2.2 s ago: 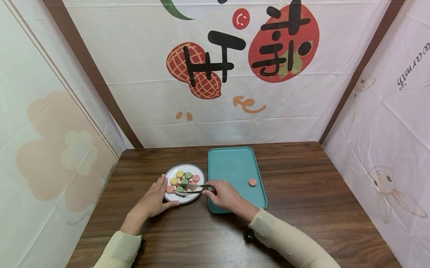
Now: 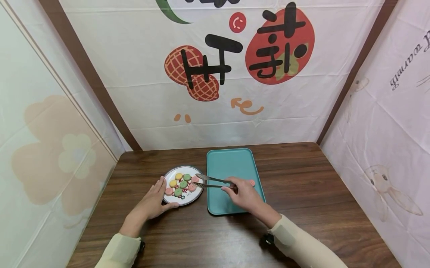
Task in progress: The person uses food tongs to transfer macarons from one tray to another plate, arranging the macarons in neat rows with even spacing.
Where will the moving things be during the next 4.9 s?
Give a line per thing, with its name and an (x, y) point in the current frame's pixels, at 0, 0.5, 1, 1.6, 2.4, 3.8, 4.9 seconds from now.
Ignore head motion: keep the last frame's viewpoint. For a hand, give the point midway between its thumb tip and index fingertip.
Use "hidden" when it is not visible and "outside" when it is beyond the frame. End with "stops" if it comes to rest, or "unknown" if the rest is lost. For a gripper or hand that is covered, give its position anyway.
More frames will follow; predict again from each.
metal food tongs: (215, 182) (222, 181) (230, 181) (238, 179) (248, 179) (265, 184) (267, 187)
right hand: (213, 185) (222, 184) (229, 183) (238, 183) (248, 184) (265, 189) (266, 192)

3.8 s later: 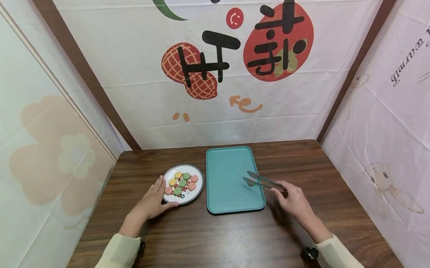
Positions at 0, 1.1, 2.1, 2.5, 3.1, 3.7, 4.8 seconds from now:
metal food tongs: (264, 182) (266, 185) (259, 185) (256, 185) (249, 185) (240, 186) (223, 187)
pink macaron: (251, 181) (251, 180) (244, 181) (241, 180) (233, 181) (225, 182) (206, 185)
right hand: (264, 188) (265, 190) (258, 190) (255, 190) (248, 190) (239, 190) (222, 190)

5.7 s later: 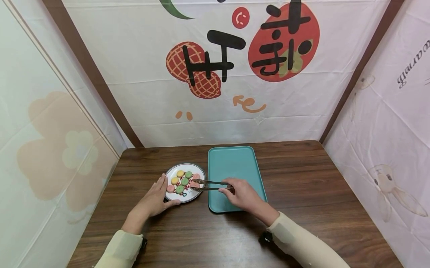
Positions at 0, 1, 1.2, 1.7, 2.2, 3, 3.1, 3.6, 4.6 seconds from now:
metal food tongs: (212, 185) (205, 189) (205, 189) (204, 189) (205, 189) (209, 186) (211, 185) (220, 182) (237, 177)
pink macaron: (196, 185) (191, 189) stops
right hand: (211, 187) (204, 190) (204, 190) (203, 190) (203, 189) (207, 187) (209, 186) (218, 184) (235, 179)

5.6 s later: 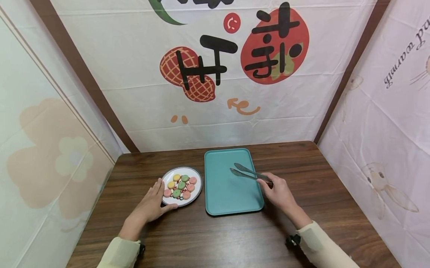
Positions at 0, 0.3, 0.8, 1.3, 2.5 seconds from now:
metal food tongs: (251, 173) (257, 173) (266, 173) (272, 171) (273, 174)
right hand: (249, 178) (256, 178) (264, 177) (270, 176) (272, 179)

